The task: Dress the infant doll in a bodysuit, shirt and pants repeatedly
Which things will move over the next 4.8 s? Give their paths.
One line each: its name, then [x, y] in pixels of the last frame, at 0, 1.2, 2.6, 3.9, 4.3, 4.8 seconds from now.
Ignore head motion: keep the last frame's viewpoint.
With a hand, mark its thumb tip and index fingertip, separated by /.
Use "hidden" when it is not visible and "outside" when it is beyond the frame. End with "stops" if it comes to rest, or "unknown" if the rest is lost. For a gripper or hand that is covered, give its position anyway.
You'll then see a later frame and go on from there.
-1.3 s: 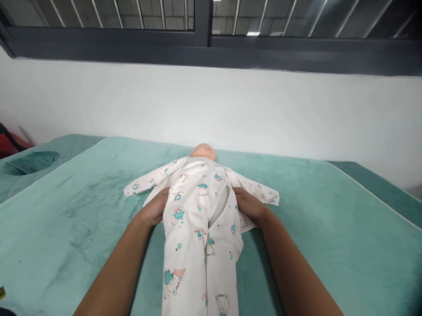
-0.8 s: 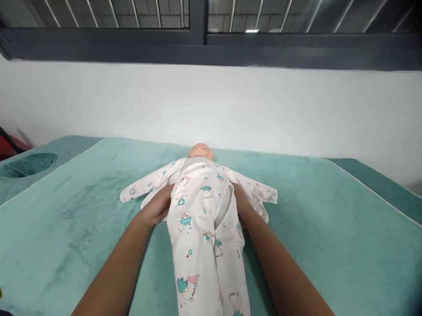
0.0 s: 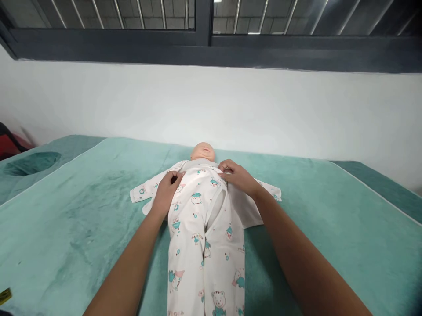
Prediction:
white printed baby pants: [206, 237] [203, 232] [203, 227] [202, 227] [201, 227] [200, 233]
left hand: [184, 173]/[182, 180] [176, 176]/[177, 175] [197, 161]/[196, 164] [186, 170]/[185, 173] [182, 167]/[184, 167] [177, 184]/[181, 184]
right hand: [218, 174]/[220, 174] [205, 163]/[207, 163] unknown

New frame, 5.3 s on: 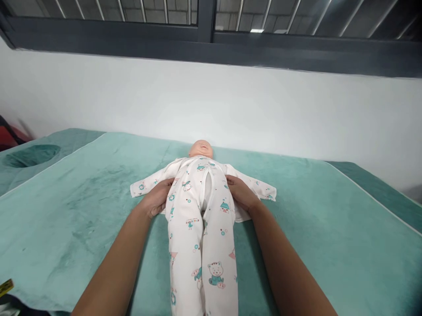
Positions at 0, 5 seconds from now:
left hand: [188, 188]/[191, 183] [187, 216]/[192, 207]
right hand: [221, 187]/[214, 181] [214, 221]/[210, 207]

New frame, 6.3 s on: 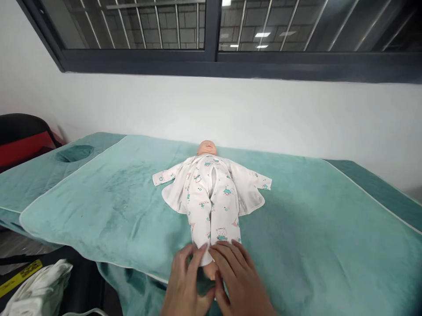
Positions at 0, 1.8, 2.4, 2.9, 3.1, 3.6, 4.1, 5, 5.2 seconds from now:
white printed baby pants: [213, 209] [213, 218] [212, 217] [212, 218] [213, 218] [213, 224] stops
right hand: [222, 274]/[208, 254] [243, 278]/[236, 261] [249, 292]/[241, 292] [239, 293]/[242, 305] [238, 280]/[237, 290] [238, 217]/[228, 207] [239, 219]/[227, 212] [257, 195]/[259, 193] [250, 191]/[254, 194]

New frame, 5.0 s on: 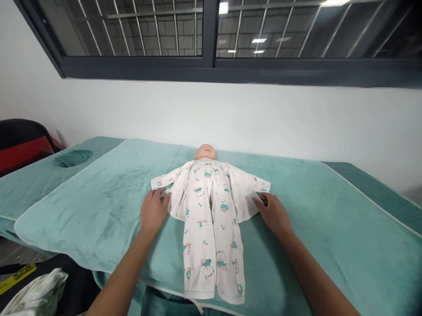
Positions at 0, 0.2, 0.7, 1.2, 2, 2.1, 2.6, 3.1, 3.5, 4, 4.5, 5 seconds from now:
white printed baby shirt: [237, 186] [238, 185] [211, 176] [212, 173] [207, 183] stops
left hand: [168, 194]/[164, 190] [170, 191]/[167, 194] [168, 194]/[164, 198] [172, 182]/[174, 182] [210, 206]/[215, 199] [203, 187]/[207, 186] [211, 157]/[211, 162] [209, 155]/[208, 157] [212, 156]/[210, 159] [210, 157]/[209, 159] stops
right hand: [255, 198]/[257, 196] [249, 194]/[253, 197] [210, 208]/[211, 212] [191, 175]/[184, 163] [212, 159]/[209, 157] [212, 158]/[212, 155] [215, 161]/[217, 165] [217, 155]/[215, 158] [214, 156]/[212, 159] [213, 156]/[210, 159] [212, 161]/[209, 158] [210, 165]/[208, 161]

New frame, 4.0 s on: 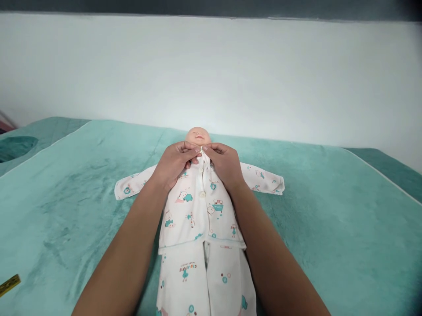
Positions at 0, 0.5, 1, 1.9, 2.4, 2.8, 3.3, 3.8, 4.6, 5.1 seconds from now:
left hand: [201, 150]/[199, 153] [201, 151]/[196, 152] [202, 155]/[198, 148] [196, 158]/[201, 152] [193, 154]/[200, 153] [193, 154]/[201, 153] [201, 167]/[197, 172] [200, 164]/[199, 167] [201, 166]/[199, 165] [196, 170]/[198, 164]
right hand: [206, 148]/[202, 152] [204, 156]/[200, 151] [201, 162]/[199, 154] [206, 157]/[199, 151] [197, 163]/[205, 162] [198, 178]/[211, 176] [206, 172]/[207, 178] [202, 164]/[205, 170] [198, 177]/[201, 167] [197, 178]/[203, 165]

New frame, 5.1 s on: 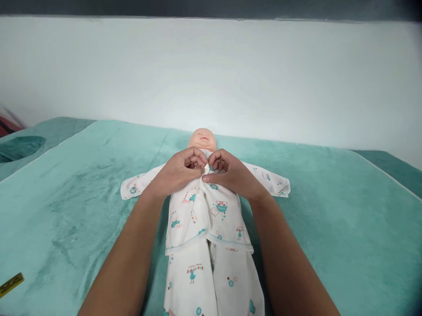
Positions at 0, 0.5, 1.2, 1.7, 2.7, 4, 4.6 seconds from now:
left hand: [203, 171]/[205, 165] [204, 169]/[206, 162] [204, 161]/[196, 179] [205, 187]/[201, 192] [210, 195]/[205, 191] [204, 192]/[198, 187] [172, 178]/[175, 169]
right hand: [204, 179]/[210, 166] [210, 169]/[212, 170] [207, 174]/[224, 184] [208, 196]/[213, 197] [207, 194]/[215, 195] [207, 199]/[212, 190] [231, 174]/[228, 163]

